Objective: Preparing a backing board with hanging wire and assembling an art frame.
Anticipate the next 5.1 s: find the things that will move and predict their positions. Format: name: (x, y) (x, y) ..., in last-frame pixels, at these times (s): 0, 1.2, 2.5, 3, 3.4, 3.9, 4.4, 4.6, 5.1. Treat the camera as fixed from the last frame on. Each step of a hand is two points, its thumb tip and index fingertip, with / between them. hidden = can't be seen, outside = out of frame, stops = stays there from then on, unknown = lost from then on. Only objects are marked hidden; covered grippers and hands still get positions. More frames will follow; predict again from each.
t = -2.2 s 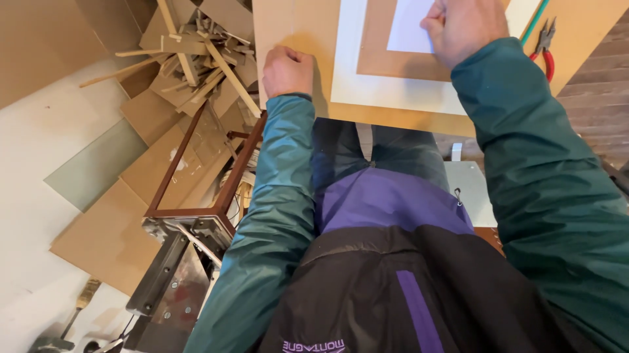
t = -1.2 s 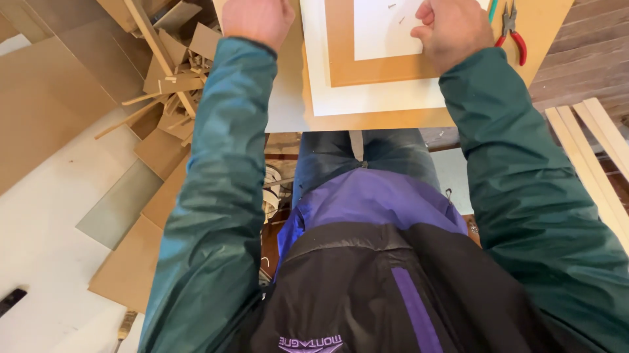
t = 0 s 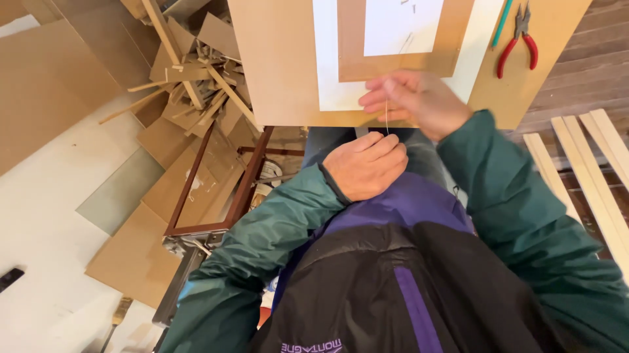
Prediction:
thin metal hanging wire: (387, 116) (360, 128) (320, 91) (346, 59) (356, 63) (360, 66) hidden hidden hidden
small metal screw: (414, 9) hidden hidden (357, 66) (360, 63) (362, 67) hidden hidden hidden
left hand: (392, 170)/(400, 153) (339, 61)/(345, 56) (296, 46)/(303, 39) (344, 67)/(340, 58) (348, 72)/(344, 60) (349, 82)/(353, 63) (379, 112)/(380, 99) (383, 103)/(382, 89) (417, 130)/(415, 121)

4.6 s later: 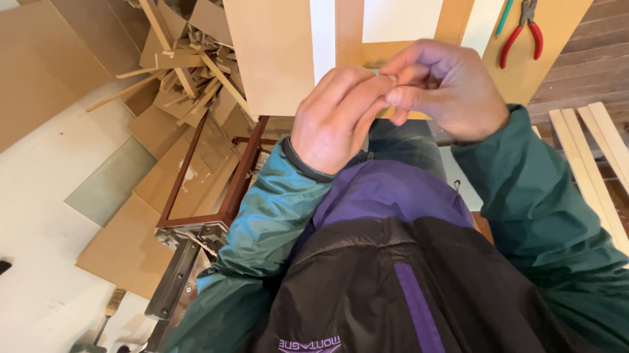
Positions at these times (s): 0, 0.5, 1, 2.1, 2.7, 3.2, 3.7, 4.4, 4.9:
thin metal hanging wire: hidden hidden (439, 65) (442, 146) (425, 129) (476, 72) (456, 68) (401, 76) (397, 83)
orange and black cordless drill: hidden hidden hidden hidden hidden hidden hidden (435, 161) (412, 167)
left hand: (382, 94)/(382, 79) (417, 123)/(415, 113) (397, 73)/(397, 70) (376, 168)/(388, 170) (355, 148)/(363, 134) (383, 97)/(382, 97) (361, 96)/(361, 87) (345, 89)/(345, 85) (337, 101)/(339, 95)
right hand: (395, 90)/(390, 74) (427, 113)/(410, 90) (507, 87)/(487, 85) (454, 61)/(440, 81) (507, 32)/(508, 33) (574, 18)/(576, 32) (598, 36)/(597, 36) (426, 176)/(427, 154) (401, 181)/(405, 152)

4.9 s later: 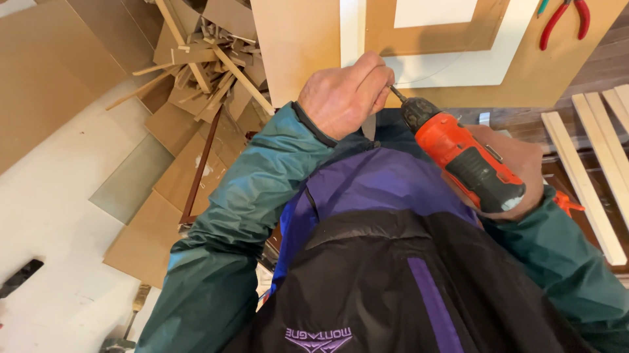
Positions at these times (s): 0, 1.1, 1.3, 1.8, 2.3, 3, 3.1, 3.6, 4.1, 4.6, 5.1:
thin metal hanging wire: (448, 65) (420, 11) (423, 10) (428, 7) (428, 3) (428, 2) (428, 0) outside outside (438, 6) (446, 12)
orange and black cordless drill: (458, 152) (382, 93) (384, 92) (385, 90) (387, 87) (387, 84) (387, 84) (384, 83) (386, 83) (383, 82) (380, 78)
small metal screw: (390, 86) (370, 28) (368, 31) (369, 30) (368, 29) (368, 32) (368, 32) hidden hidden hidden hidden
left hand: (380, 86)/(384, 79) (366, 34)/(363, 29) (365, 34)/(353, 34) (368, 33)/(352, 33) (365, 31)/(365, 15) (364, 37)/(362, 16) (364, 39)/(365, 24) (360, 38)/(362, 22) (362, 38)/(364, 22) stops
right hand: (447, 167)/(451, 137) (379, 116)/(394, 84) (380, 114)/(395, 82) (384, 113)/(395, 82) (384, 107)/(397, 78) (387, 110)/(399, 79) (386, 110)/(398, 77) (379, 110)/(397, 81) (383, 111)/(398, 80) (378, 106)/(395, 80) (374, 106)/(392, 79)

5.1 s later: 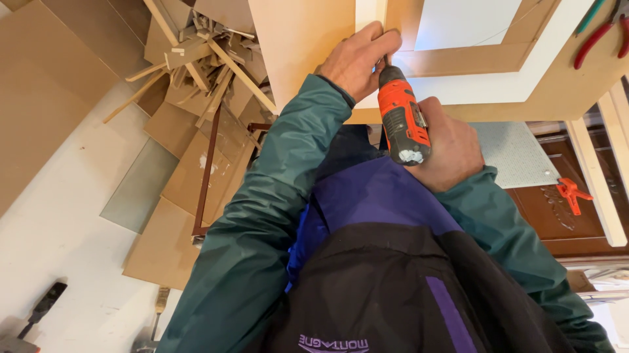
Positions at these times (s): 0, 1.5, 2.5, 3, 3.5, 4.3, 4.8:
thin metal hanging wire: (477, 41) (473, 47) (448, 56) (481, 44) (483, 39) (484, 43) (513, 61)
orange and black cordless drill: (402, 113) (395, 112) (585, 120) hidden hidden hidden hidden
left hand: (381, 65)/(388, 53) (381, 66)/(387, 53) (387, 46)/(369, 37) (389, 31)/(382, 19) outside (454, 58)/(455, 53) (512, 57)/(518, 53)
right hand: (395, 142)/(415, 114) (391, 143)/(410, 112) (562, 133)/(588, 107) unknown

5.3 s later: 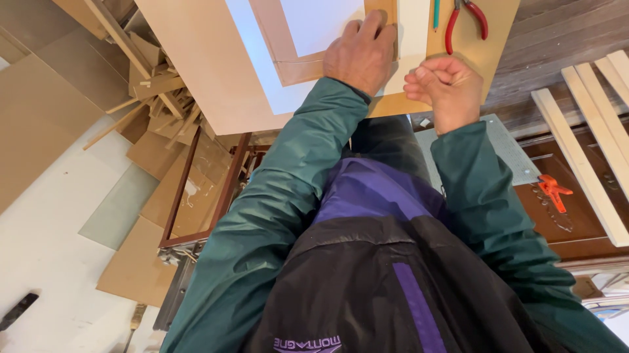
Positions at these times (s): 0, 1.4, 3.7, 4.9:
thin metal hanging wire: (395, 60) (388, 59) (302, 59) (302, 58)
orange and black cordless drill: hidden hidden (492, 7) (409, 94)
small metal screw: hidden (396, 58) (393, 29) (391, 29)
left hand: (386, 44)/(387, 36) (387, 59)/(386, 56) (388, 35)/(384, 32) (386, 36)/(382, 32)
right hand: (420, 69)/(422, 67) (397, 61)/(414, 54) (460, 55)/outside (394, 122)/(411, 95)

